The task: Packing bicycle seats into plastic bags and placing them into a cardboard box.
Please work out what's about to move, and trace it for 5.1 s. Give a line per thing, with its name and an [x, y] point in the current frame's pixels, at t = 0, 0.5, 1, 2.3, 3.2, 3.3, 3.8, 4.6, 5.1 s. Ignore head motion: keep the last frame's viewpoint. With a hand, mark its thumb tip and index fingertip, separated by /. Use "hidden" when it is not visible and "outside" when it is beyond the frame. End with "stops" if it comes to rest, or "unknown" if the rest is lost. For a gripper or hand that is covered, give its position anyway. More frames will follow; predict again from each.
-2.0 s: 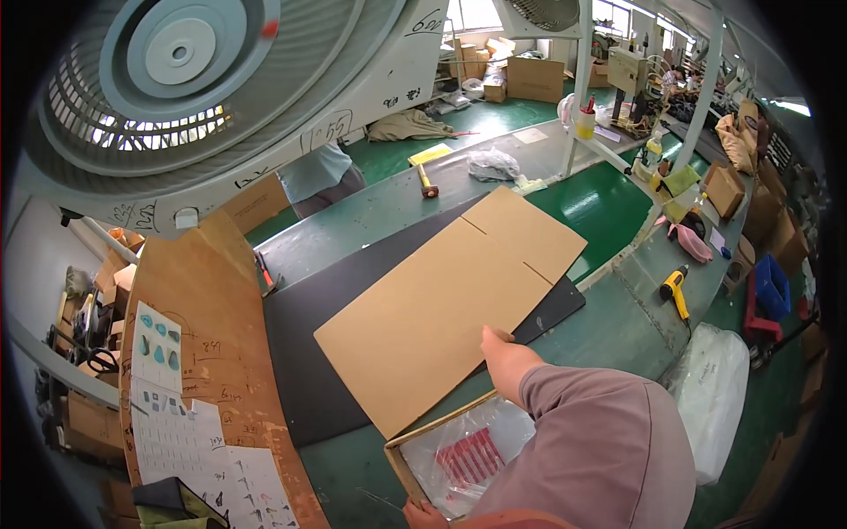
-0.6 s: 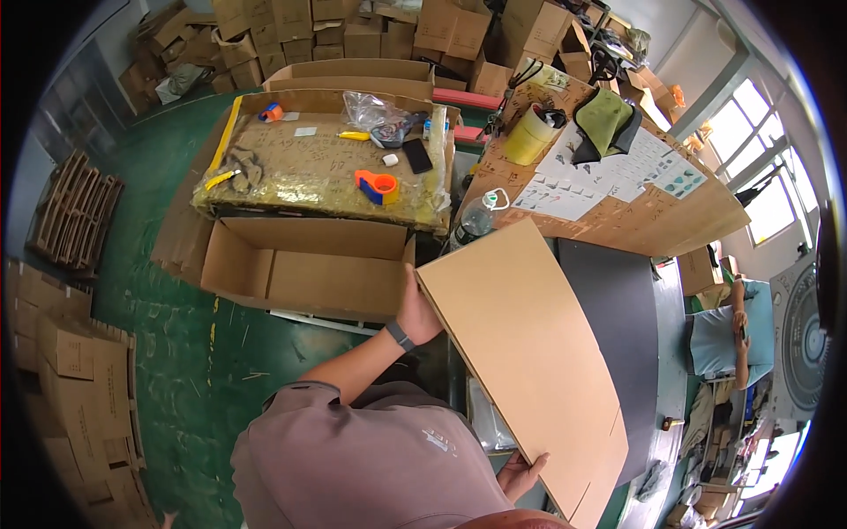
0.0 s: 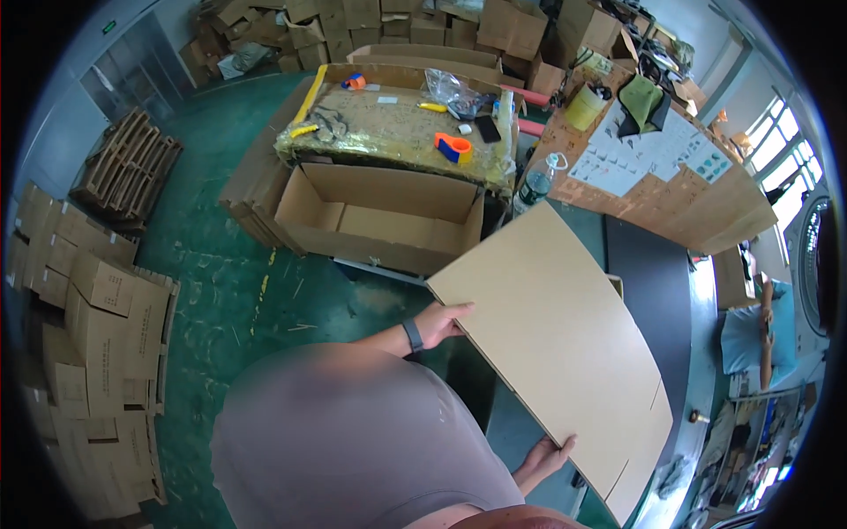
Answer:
flattened cardboard carton: [562, 344] [498, 330] [347, 206] [273, 139] [269, 130] stops
white printed label: [386, 101] [386, 101] [386, 101] [386, 101] [386, 101] [386, 101] [386, 101] [384, 101] [373, 138]
left hand: [471, 305]/[476, 296] [332, 301]/[346, 301] [227, 318]/[237, 316] [242, 191]/[248, 195] [248, 217]/[240, 216] [251, 234]/[246, 232] [223, 251]/[224, 249] [337, 110]/[331, 98] [334, 110]/[328, 99]
right hand: [576, 438]/[575, 425] [475, 440]/[497, 429] [271, 264]/[298, 245] [348, 234]/[360, 236] [329, 252]/[339, 252] [333, 263]/[340, 266] [312, 238]/[313, 244] [389, 98]/[388, 91] [372, 130]/[371, 132]

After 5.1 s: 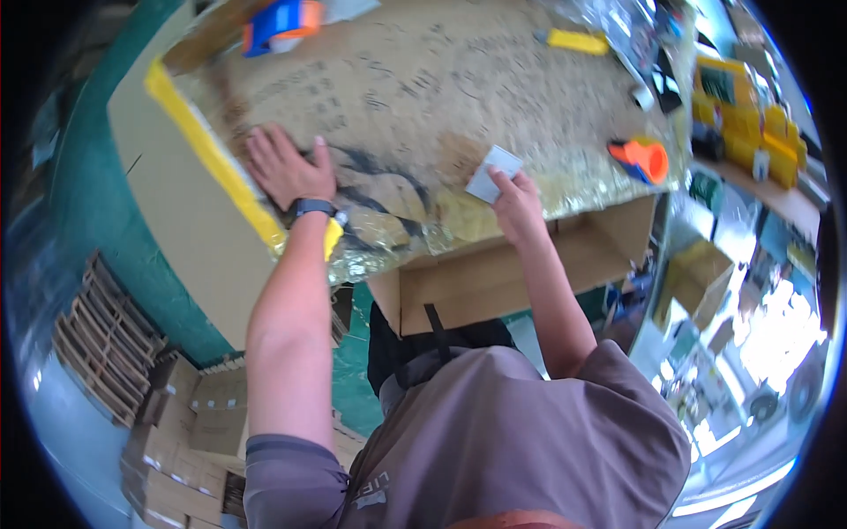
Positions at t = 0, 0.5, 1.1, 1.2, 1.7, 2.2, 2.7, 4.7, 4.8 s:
open cardboard box: [496, 280] [496, 280] [496, 280] [496, 280] [496, 280] [496, 280] [496, 280] [551, 258] [552, 256]
white printed label: [492, 173] [555, 387] [589, 424] [607, 415] [652, 393] [684, 367] [694, 346] [605, 222] [602, 219]
left hand: [320, 137]/[273, 124] [295, 150]/[255, 136] [582, 415]/[578, 409] [601, 407]/[598, 402] [648, 389]/[645, 383] [674, 350]/[678, 330] [686, 367]/[681, 353] [613, 272]/[607, 259] [612, 272]/[607, 261]
right hand: [491, 168]/[485, 166] [548, 373]/[550, 362] [598, 415]/[592, 413] [614, 408]/[610, 406] [654, 389]/[651, 389] [673, 371]/[671, 373] [681, 366]/[682, 368] [611, 217]/[602, 217] [607, 214]/[598, 214]

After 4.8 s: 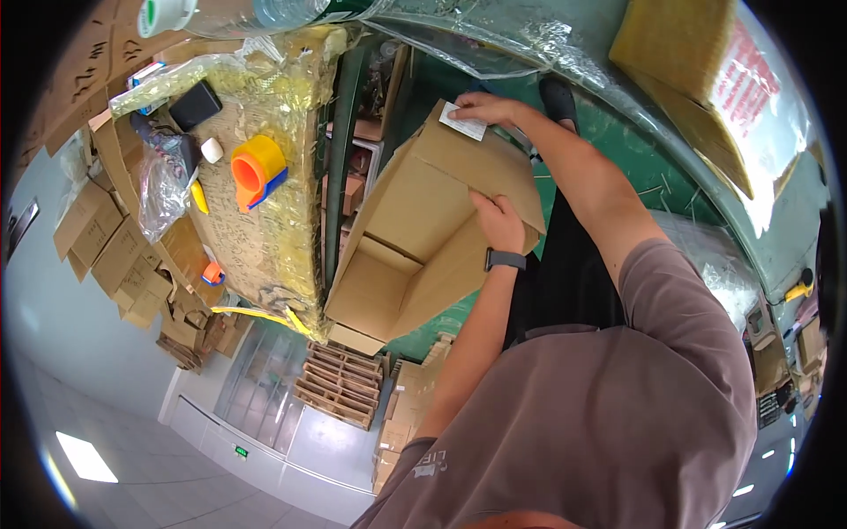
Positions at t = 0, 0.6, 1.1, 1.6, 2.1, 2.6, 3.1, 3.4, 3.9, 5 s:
open cardboard box: [423, 231] [422, 233] [421, 243] [437, 294] [400, 374] [360, 408] [377, 410] [393, 412] stops
white printed label: [463, 122] [447, 132] [440, 167] [429, 225] [327, 377] [319, 431] [354, 443] [363, 442] stops
orange and blue tape dispenser: [258, 171] [258, 171] [258, 171] [258, 171] [258, 171] [252, 187] [284, 462] outside outside [367, 474]
left hand: [497, 195]/[478, 187] [487, 203]/[476, 194] [489, 199]/[473, 191] [455, 367]/[441, 344] [412, 468]/[391, 453] [402, 467]/[387, 455] [440, 471]/[431, 447] [468, 507]/[474, 484] outside [361, 439]/[356, 432]
right hand: [447, 120]/[454, 121] [431, 129]/[438, 128] [430, 121]/[428, 105] [478, 165]/[486, 120] [216, 310]/[207, 282] [269, 195]/[241, 182] [294, 512]/[261, 472] outside outside [383, 492]/[359, 482]

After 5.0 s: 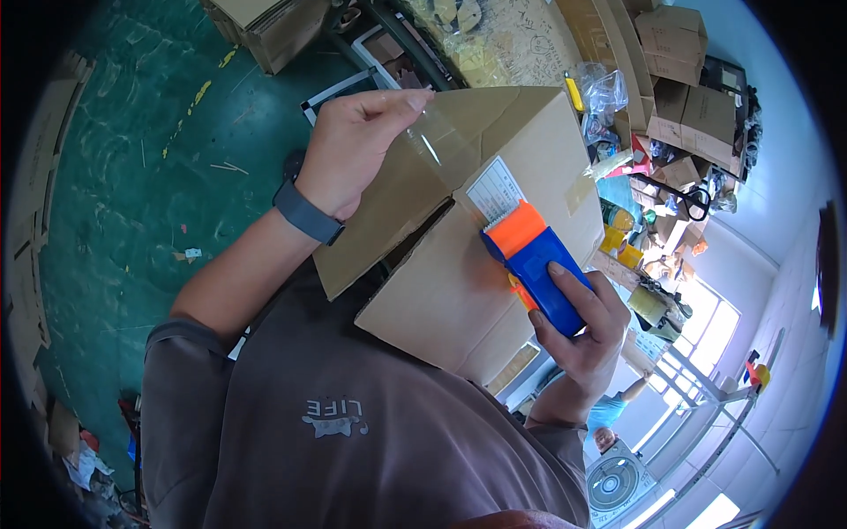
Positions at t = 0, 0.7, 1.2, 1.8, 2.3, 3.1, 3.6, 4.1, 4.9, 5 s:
open cardboard box: [457, 231] [457, 231] [457, 231] [451, 238] [472, 263] [467, 246] [484, 259] [438, 211] [453, 216] [453, 215]
white printed label: [495, 190] [495, 190] [495, 190] [476, 199] [488, 209] [476, 187] [500, 208] [428, 131] [461, 135] [462, 133]
orange and blue tape dispenser: [536, 264] [566, 290] [547, 268] [537, 264] [545, 268] [610, 356] [585, 333] [532, 302] [508, 277] [509, 276]
left hand: [418, 102]/[431, 96] [414, 95]/[430, 89] [417, 105]/[427, 95] [419, 157]/[401, 130] [535, 162]/[508, 103] [502, 98]/[461, 60] [526, 114]/[479, 77] [463, 33]/[388, 13] [488, 38]/[412, 22] [488, 37]/[412, 22]
right hand: [537, 318]/[559, 265] [555, 340]/[585, 295] [548, 315]/[568, 264] [543, 307]/[555, 258] [542, 306]/[556, 263] [599, 364]/[612, 346] [578, 348]/[590, 331] [521, 316]/[551, 311] [503, 295]/[523, 285] [504, 295]/[522, 285]

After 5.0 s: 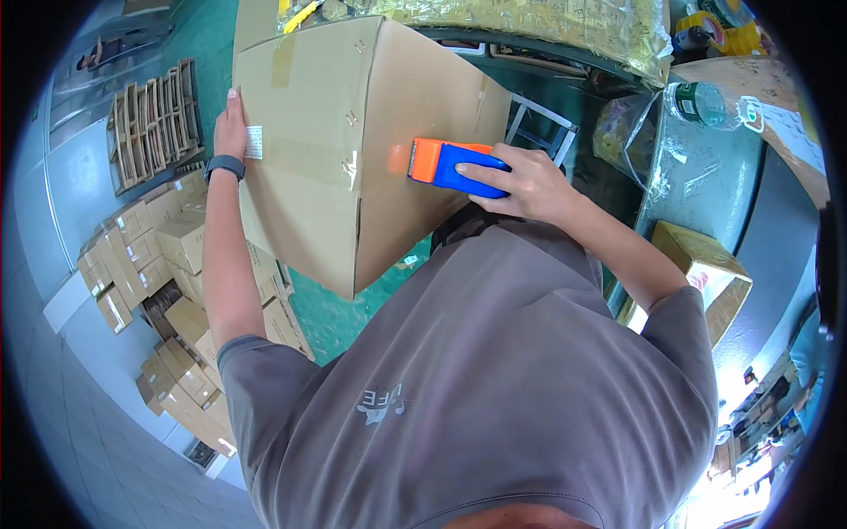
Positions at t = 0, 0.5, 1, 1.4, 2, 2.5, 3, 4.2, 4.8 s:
open cardboard box: [364, 152] [367, 150] [377, 149] [367, 129] [376, 150] [395, 215] [381, 152] [504, 120] [463, 108]
white printed label: [253, 142] [257, 139] [271, 145] [255, 134] [261, 209] hidden hidden hidden hidden
orange and blue tape dispenser: [458, 167] [458, 171] [542, 153] [681, 194] [672, 190] stops
left hand: [231, 92]/[242, 106] [230, 93]/[243, 116] [243, 94]/[254, 108] [234, 77]/[250, 94] [262, 138]/[295, 128] [139, 300]/[177, 251] [369, 235]/[354, 204] [374, 128]/[350, 124] [327, 176]/[320, 149]
right hand: [486, 194]/[462, 170] [477, 205]/[462, 176] [547, 174]/[555, 161] [666, 203]/[681, 199] [407, 232]/[469, 164] [516, 326]/[504, 291] [437, 248]/[460, 232] [534, 185]/[544, 182] [441, 149]/[453, 140]

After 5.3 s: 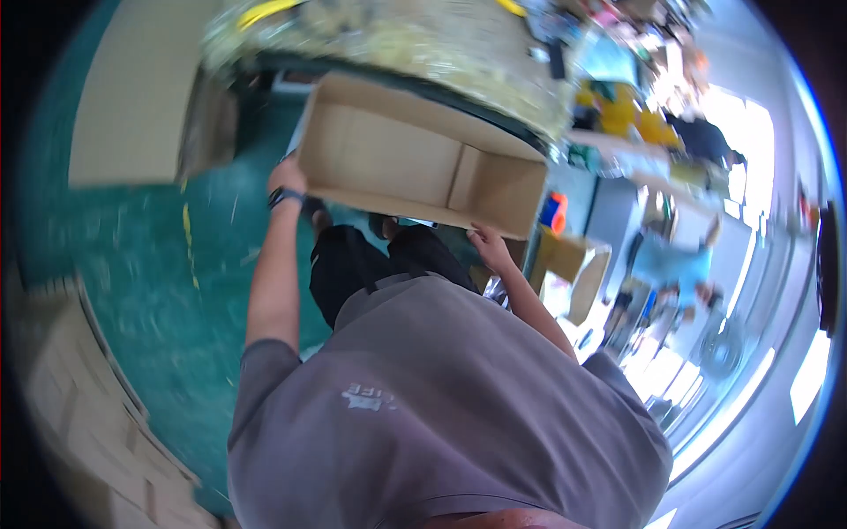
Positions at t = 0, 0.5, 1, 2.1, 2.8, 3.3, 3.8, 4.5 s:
open cardboard box: [421, 159] [412, 157] [463, 172] stops
clear water bottle with green label: [589, 159] [589, 159] [589, 159] [611, 191] [660, 305] [703, 386] [713, 434] [718, 429]
left hand: [298, 164]/[300, 155] [306, 160]/[295, 158] [466, 221]/[462, 196] [607, 203]/[622, 179] [639, 308]/[664, 284] [701, 383]/[724, 392] [721, 428]/[724, 447] [726, 423]/[727, 441]
right hand: [473, 233]/[477, 225] [467, 309]/[465, 305] [558, 293]/[565, 296] [555, 319]/[552, 317] [677, 333]/[687, 326] [659, 340]/[665, 334] [628, 330]/[628, 317] [636, 322]/[635, 310]

